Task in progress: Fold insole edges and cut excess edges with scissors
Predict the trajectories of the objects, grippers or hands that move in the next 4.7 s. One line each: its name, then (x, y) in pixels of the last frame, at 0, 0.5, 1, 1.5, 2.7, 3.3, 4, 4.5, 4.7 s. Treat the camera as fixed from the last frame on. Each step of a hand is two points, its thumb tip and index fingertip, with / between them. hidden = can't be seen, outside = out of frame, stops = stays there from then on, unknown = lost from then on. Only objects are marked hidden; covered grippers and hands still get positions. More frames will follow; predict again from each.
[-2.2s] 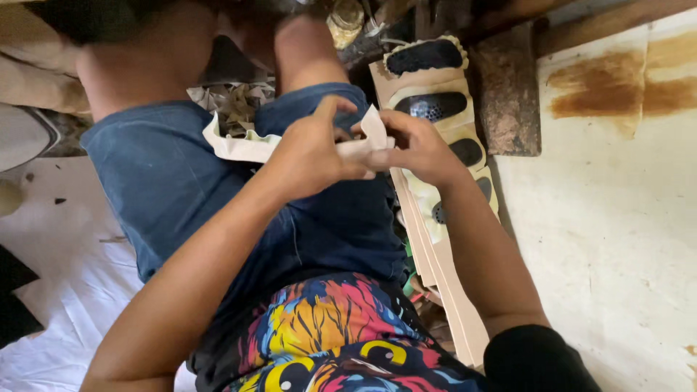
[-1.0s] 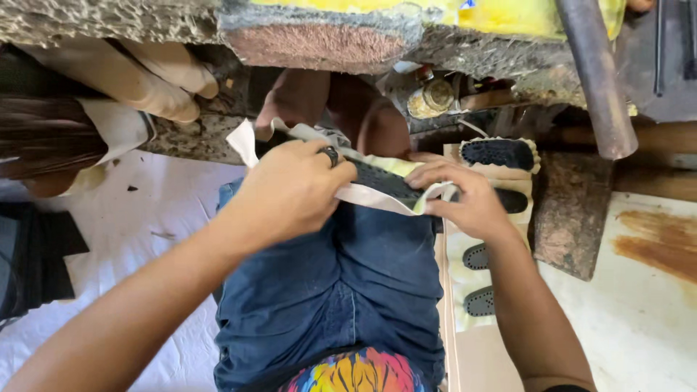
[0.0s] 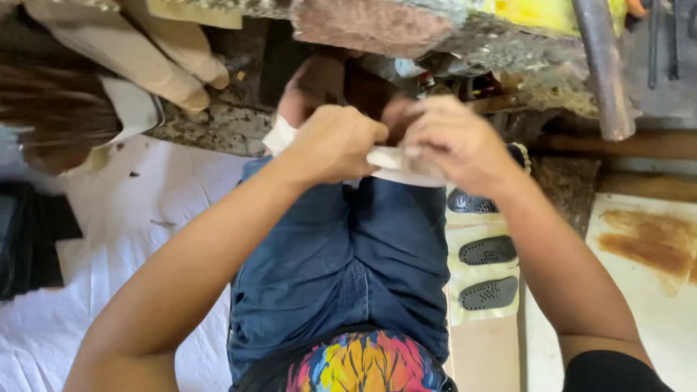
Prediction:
black insole with cream covering: (359, 152) (365, 144) (374, 133) (372, 138) (358, 154) (353, 157) (349, 165) (351, 152) (340, 131)
left hand: (368, 168)/(372, 147) (392, 191)/(383, 148) (415, 160)/(413, 136) (411, 166)/(418, 141) (398, 192)/(412, 143) (394, 182)/(405, 151) (385, 191)/(409, 131) (391, 186)/(406, 126) (374, 158)/(386, 138)
right hand: (411, 150)/(413, 148) (439, 168)/(441, 161) (465, 137)/(460, 125) (442, 157)/(463, 154) (427, 174)/(422, 143) (426, 152)/(430, 154) (418, 174)/(416, 158) (419, 172)/(429, 166) (421, 148)/(432, 147)

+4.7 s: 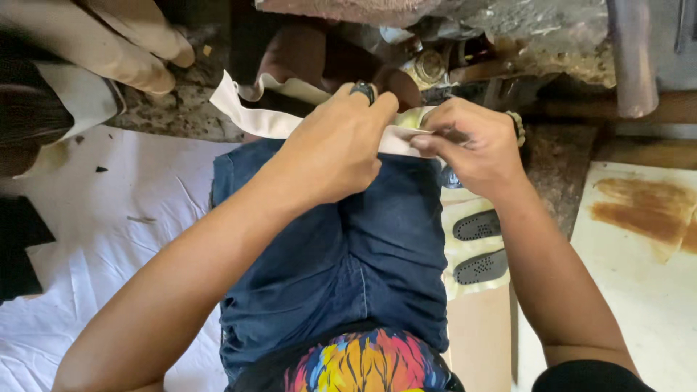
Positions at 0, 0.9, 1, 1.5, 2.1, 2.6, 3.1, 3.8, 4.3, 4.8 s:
black insole with cream covering: (325, 122) (336, 152) (339, 151) (332, 152) (339, 160) (335, 158) (341, 170) (380, 172) (374, 169) (385, 166)
left hand: (363, 151)/(376, 129) (363, 167)/(364, 146) (364, 168)/(363, 147) (358, 172)/(355, 150) (357, 165)/(357, 151) (374, 278)/(353, 204) (333, 208)/(314, 158) (379, 212)/(361, 161) (386, 219)/(354, 163) (392, 219)/(359, 170)
right hand: (415, 138)/(428, 136) (402, 138)/(404, 138) (396, 134)/(401, 134) (385, 164)/(386, 141) (388, 158)/(390, 159) (405, 195)/(412, 191) (399, 184)/(388, 168) (414, 151)/(404, 158) (394, 142)/(397, 147) (427, 155)/(430, 151)

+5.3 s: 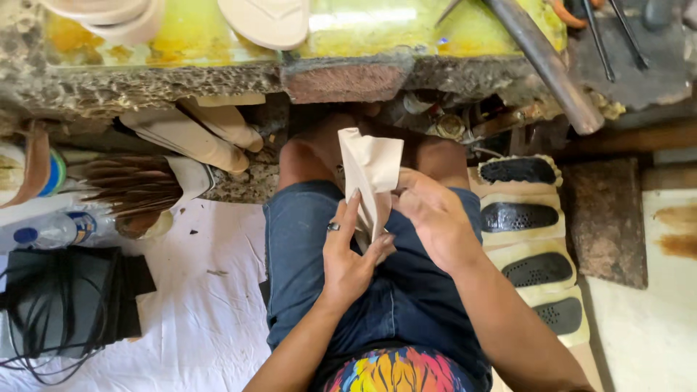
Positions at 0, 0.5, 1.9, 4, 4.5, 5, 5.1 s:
black insole with cream covering: (368, 187) (387, 242) (368, 249) (342, 222) (351, 227) (365, 202) (363, 208)
orange-handled scissors: (573, 11) (573, 11) (573, 11) (573, 11) outside (617, 56) (629, 76)
black metal pincers: (612, 33) (612, 33) (612, 33) outside (522, 33) stops
left hand: (393, 238)/(353, 191) (355, 254)/(400, 246) (328, 264)/(356, 266) (300, 237)/(358, 226) (320, 250)/(329, 224) (332, 225)/(353, 191) (338, 234)/(357, 203)
right hand: (419, 192)/(388, 175) (458, 178)/(479, 152) (417, 142)/(415, 138) (580, 17)/(597, 2) outside unknown

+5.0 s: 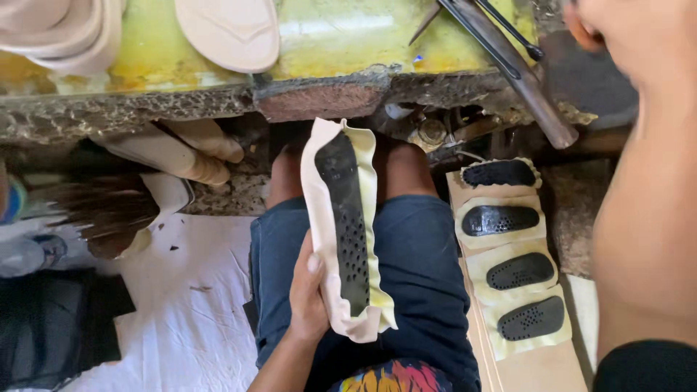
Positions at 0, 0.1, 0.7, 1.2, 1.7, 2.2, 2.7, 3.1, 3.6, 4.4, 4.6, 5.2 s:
black insole with cream covering: (346, 226) (344, 234) (356, 229) (346, 225) (336, 226) (341, 227) (340, 236) (359, 254) (359, 281) (337, 302) (333, 301) (330, 321)
orange-handled scissors: (592, 84) (604, 104) (380, 229) (374, 229) (366, 233) (368, 228) (369, 221) (383, 224) (396, 234) (431, 245) (425, 263) (449, 259)
left hand: (312, 254)/(334, 215) (318, 264)/(338, 227) (342, 275)/(345, 228) (330, 263)/(336, 224) (317, 265)/(320, 222) (326, 267)/(326, 224) (313, 267)/(321, 227) (335, 277)/(345, 239) (332, 299)/(348, 259) (295, 294)/(329, 272) (293, 294)/(338, 279) (286, 277)/(358, 290)

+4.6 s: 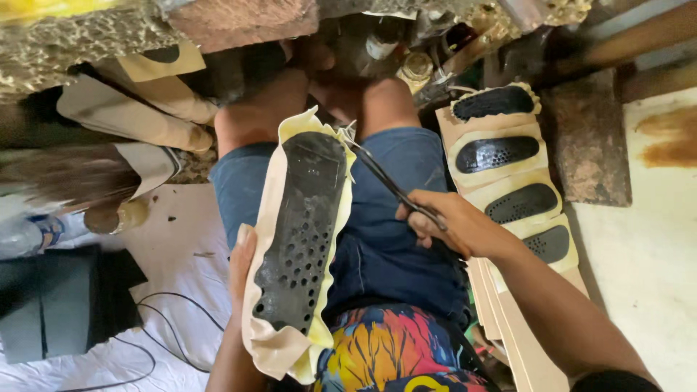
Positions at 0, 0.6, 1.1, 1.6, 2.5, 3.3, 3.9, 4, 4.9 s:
black insole with cream covering: (298, 240) (298, 259) (254, 222) (138, 146) (170, 112) (163, 120) (208, 129) (206, 128) (308, 211)
orange-handled scissors: (401, 196) (426, 189) (365, 175) (349, 209) (341, 213) (358, 238) (344, 198) (343, 201) (363, 102)
left hand: (252, 234)/(304, 218) (246, 219)/(325, 227) (212, 262)/(239, 208) (238, 213)/(180, 186) (170, 141)/(179, 129) (121, 134)/(142, 115) (183, 128)/(206, 121) (178, 123)/(206, 113) (302, 195)/(306, 163)
right hand: (406, 216)/(403, 216) (413, 192)/(395, 193) (325, 193)/(327, 187) (347, 224)/(334, 211) (340, 239)/(342, 244) (365, 246)/(361, 263) (338, 219)/(348, 213) (342, 220)/(353, 223) (312, 143)/(343, 119)

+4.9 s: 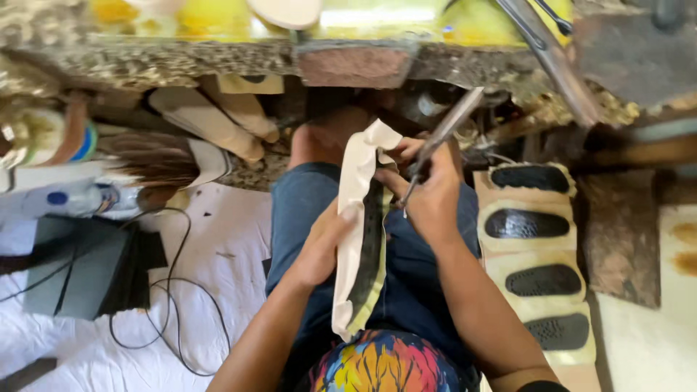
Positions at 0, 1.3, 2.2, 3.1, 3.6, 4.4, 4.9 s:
black insole with cream covering: (362, 229) (359, 218) (332, 235) (325, 219) (341, 230) (328, 255) (308, 260)
orange-handled scissors: (430, 147) (392, 109) (413, 115) (367, 199) (374, 209) (381, 205) (392, 217)
left hand: (365, 212)/(369, 187) (348, 146)/(364, 137) (312, 134)/(320, 121) (287, 137)/(315, 120) (308, 133)/(329, 129) (325, 143)/(335, 142) (321, 162)/(332, 143)
right hand: (378, 171)/(409, 157) (367, 142)/(393, 131) (385, 139)/(402, 135) (358, 213)/(363, 231) (373, 226)/(367, 231) (376, 214)/(379, 226) (389, 238)/(389, 247)

